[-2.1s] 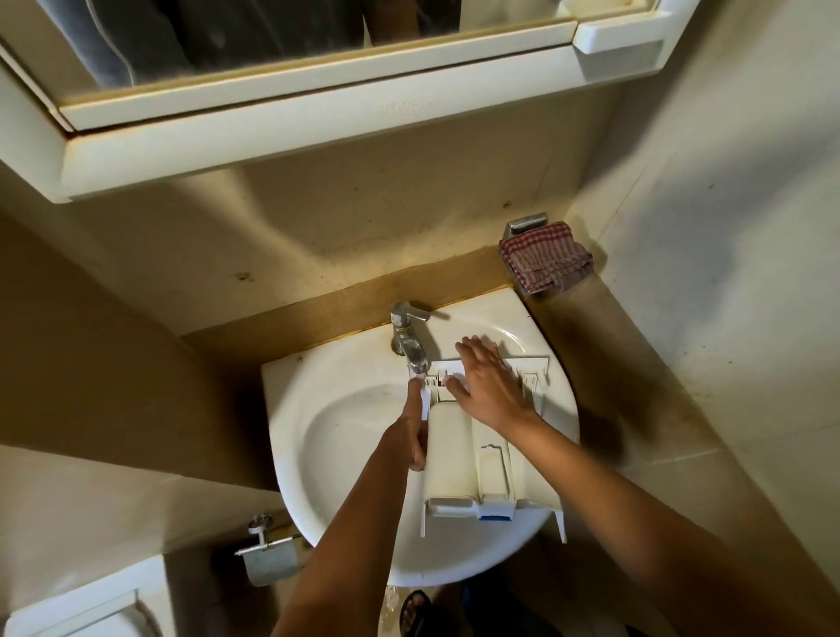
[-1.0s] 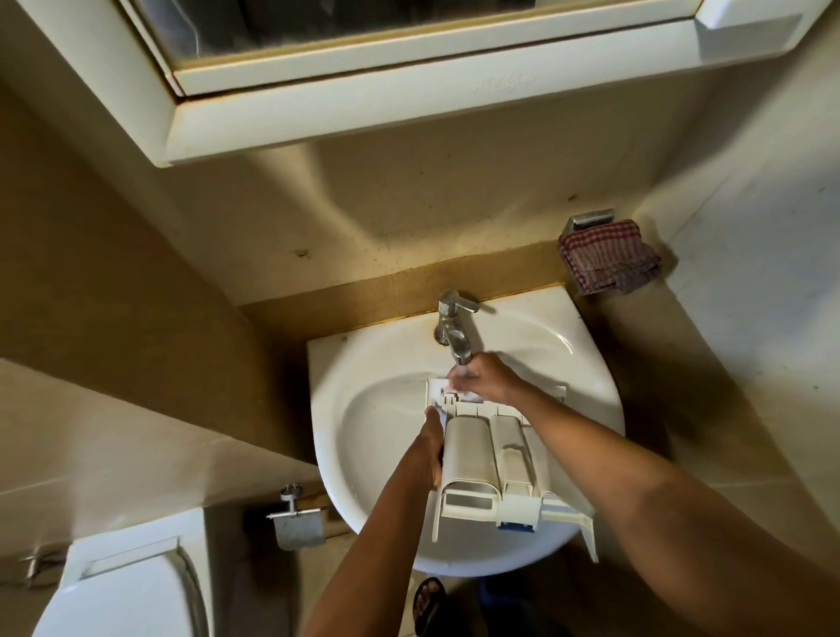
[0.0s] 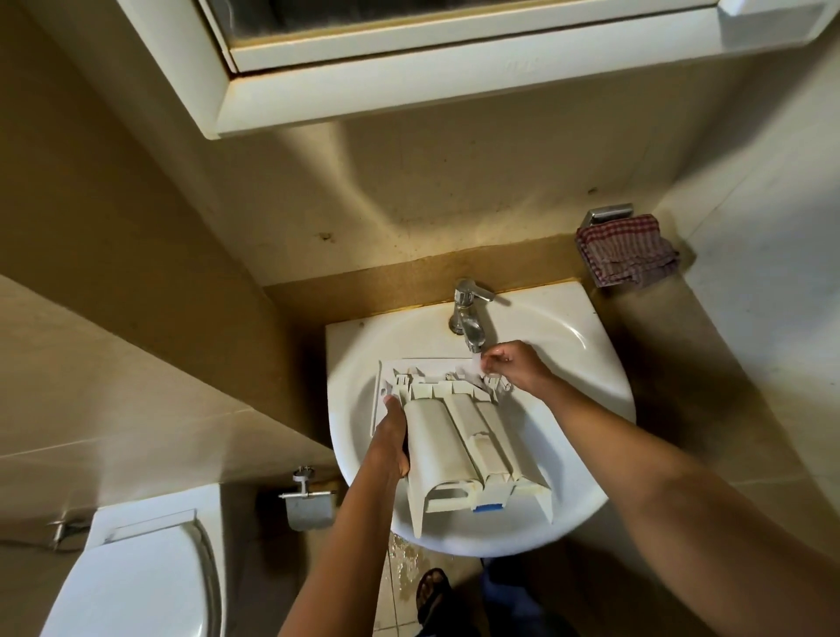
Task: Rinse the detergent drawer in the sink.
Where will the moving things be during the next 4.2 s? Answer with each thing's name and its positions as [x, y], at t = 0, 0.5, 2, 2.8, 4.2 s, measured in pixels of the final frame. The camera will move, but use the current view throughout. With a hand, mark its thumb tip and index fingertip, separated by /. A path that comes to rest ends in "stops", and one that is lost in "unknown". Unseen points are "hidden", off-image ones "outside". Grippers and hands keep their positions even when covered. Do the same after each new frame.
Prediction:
white plastic detergent drawer: [459, 435] [441, 430] [470, 420] [475, 404] [446, 409]
left hand: [389, 391]/[426, 414] [374, 403]/[400, 419] [411, 467]/[429, 438] [481, 486]/[460, 479] [395, 381]/[405, 402]
right hand: [486, 367]/[480, 368] [473, 361]/[470, 359] [495, 356]/[506, 375] [498, 330]/[497, 342] [504, 394]/[502, 357]

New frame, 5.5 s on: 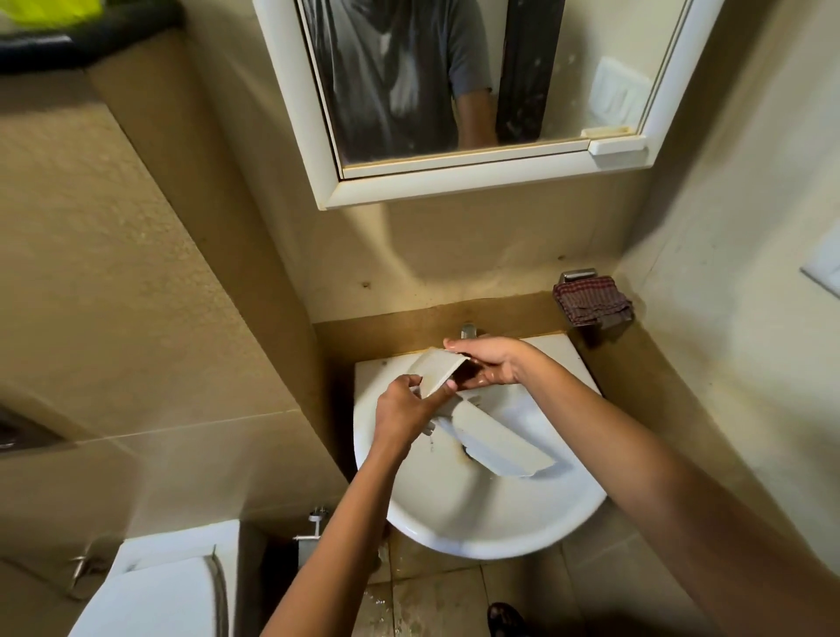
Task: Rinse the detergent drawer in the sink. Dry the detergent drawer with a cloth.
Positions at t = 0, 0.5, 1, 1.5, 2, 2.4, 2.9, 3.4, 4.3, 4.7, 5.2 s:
white plastic detergent drawer: [472, 414] [444, 400] [440, 394] [443, 397] [453, 380] [456, 374] [443, 376] [316, 495] hidden hidden hidden
red checkered cloth: [592, 301] [592, 301] [592, 301] [592, 301] [594, 291] [591, 289] [576, 287] [409, 366] hidden hidden hidden
left hand: [453, 379]/[418, 378] [462, 416]/[428, 370] [430, 361]/[427, 381] [423, 381]/[419, 396] [430, 366]/[421, 376] [432, 362]/[425, 372] [415, 366]/[410, 378] [274, 508]/[280, 519] unknown
right hand: [440, 344]/[444, 362] [461, 369]/[463, 375] [471, 378]/[464, 373] [501, 359]/[494, 368] [573, 326]/[567, 306] [567, 316]/[579, 304] [593, 231]/[596, 236] [368, 305]/[376, 333] unknown

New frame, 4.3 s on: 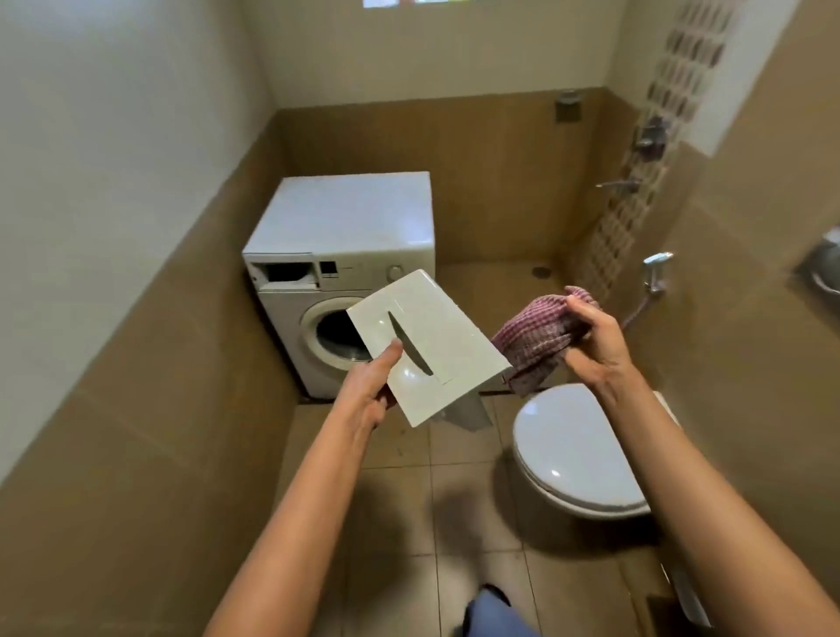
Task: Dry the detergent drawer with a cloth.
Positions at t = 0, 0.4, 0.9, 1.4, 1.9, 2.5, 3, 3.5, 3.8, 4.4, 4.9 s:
white plastic detergent drawer: [430, 352] [340, 255] [311, 202] [308, 174] [323, 168] [324, 171] [317, 172] [328, 175] [329, 176] [322, 172] [329, 179]
red checkered cloth: [541, 336] [428, 232] [389, 171] [360, 145] [369, 140] [325, 118] [314, 143] [315, 146] [317, 146] [313, 134] [315, 148]
left hand: [405, 343]/[405, 352] [320, 255]/[325, 261] [303, 208]/[305, 206] [294, 171]/[296, 179] [307, 156]/[307, 169] [307, 153]/[307, 171] [297, 148]/[309, 165] [292, 150]/[303, 168] [297, 160]/[308, 170] [297, 158]/[311, 170] [298, 156]/[302, 171]
right hand: [559, 301]/[559, 293] [442, 212]/[446, 208] [416, 140]/[399, 155] [388, 141]/[392, 153] [385, 134]/[392, 144] [331, 140]/[327, 127] [314, 155]/[312, 145] [303, 150]/[299, 146] [311, 147]/[311, 139] [316, 152]/[315, 147] [308, 152]/[305, 140]

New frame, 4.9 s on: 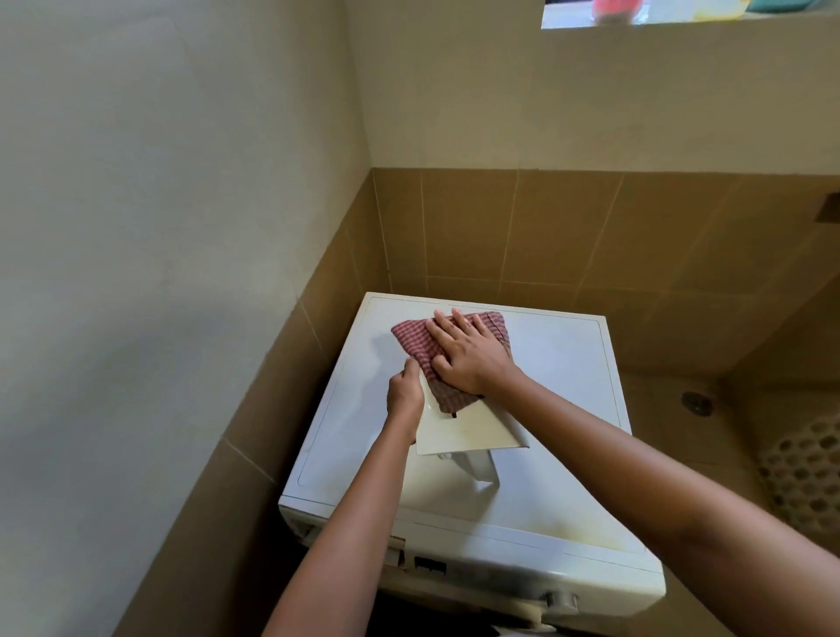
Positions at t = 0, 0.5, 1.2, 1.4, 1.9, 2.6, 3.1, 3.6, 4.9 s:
white plastic detergent drawer: [466, 406] [458, 397] [460, 395] [454, 390] [468, 395] [454, 386] [469, 433] [469, 448] [460, 444]
red checkered cloth: [451, 356] [469, 392] [466, 401] [464, 391] [455, 341] [500, 419] [469, 469] [463, 522] [456, 446]
left hand: [412, 356]/[413, 368] [407, 360]/[428, 378] [411, 357]/[420, 373] [409, 356]/[422, 369] [410, 351]/[422, 366] [404, 358]/[414, 370] [415, 394]/[438, 424] [437, 422]/[429, 435] [423, 400]/[406, 392]
right hand: [435, 350]/[429, 315] [428, 429]/[432, 403] [445, 420]/[428, 392] [435, 389]/[427, 356] [449, 315]/[450, 301] [504, 391]/[501, 414] [471, 458]/[482, 460] [476, 488]/[462, 504] [439, 454]/[449, 446]

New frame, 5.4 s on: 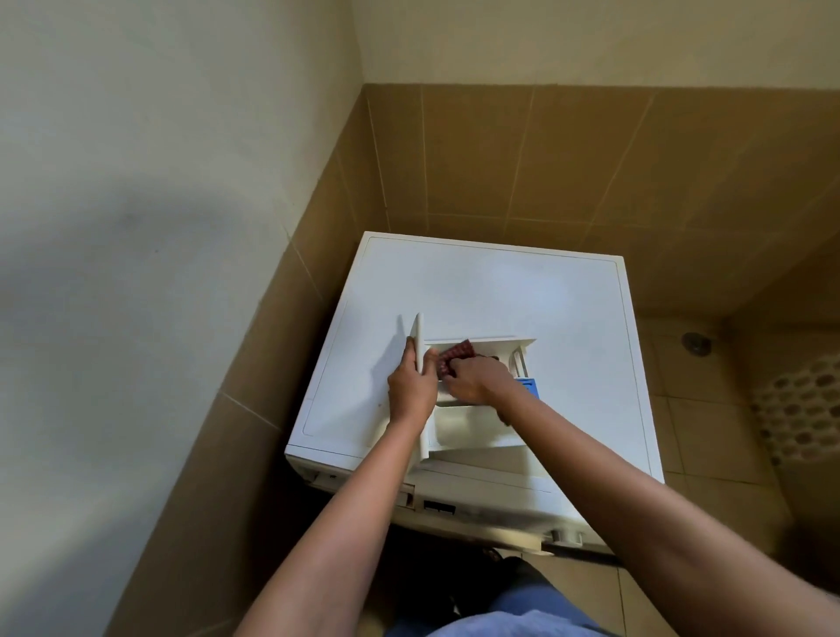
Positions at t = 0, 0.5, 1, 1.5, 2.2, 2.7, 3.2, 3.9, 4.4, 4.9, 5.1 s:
red checkered cloth: [459, 359] [496, 372] [494, 367] [479, 351] [456, 347] [466, 370] [475, 380] [470, 408] [444, 394] [450, 380] [436, 381]
left hand: [432, 347]/[412, 335] [430, 347]/[405, 334] [431, 347]/[411, 330] [431, 346]/[411, 330] [430, 346]/[415, 332] [426, 344]/[416, 332] [424, 343]/[412, 331] [414, 340]/[407, 348] [415, 364]/[410, 368] [413, 367]/[410, 372] [402, 367]/[405, 380]
right hand: [445, 372]/[455, 379] [481, 375]/[495, 377] [432, 374]/[437, 381] [494, 320]/[483, 330] [442, 359]/[444, 325] [435, 385]/[428, 344] [462, 430]/[429, 416] [501, 400]/[475, 384] [436, 443]/[420, 417] [458, 364]/[447, 353] [429, 381]/[420, 373]

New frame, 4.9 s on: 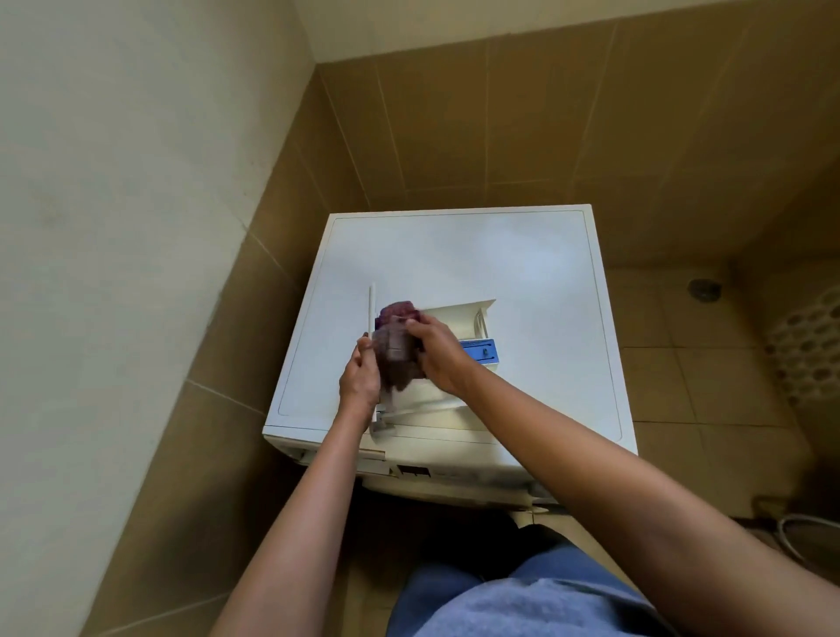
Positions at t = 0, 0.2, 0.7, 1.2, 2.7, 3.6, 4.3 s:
white plastic detergent drawer: [433, 359] [430, 354] [430, 348] [430, 288] [435, 337] [409, 316] [397, 277]
red checkered cloth: [399, 344] [385, 347] [393, 363] [442, 349] [445, 388] [463, 349] [398, 334]
left hand: [362, 336]/[368, 342] [352, 337]/[365, 351] [381, 324]/[403, 351] [335, 283]/[371, 315] [378, 394]/[385, 384] [376, 386]/[384, 375] [392, 304]/[396, 325]
right hand: [404, 327]/[393, 319] [377, 347]/[369, 341] [376, 396]/[384, 368] [437, 374]/[431, 366] [453, 420]/[437, 401] [467, 373]/[467, 377] [400, 353]/[395, 340]

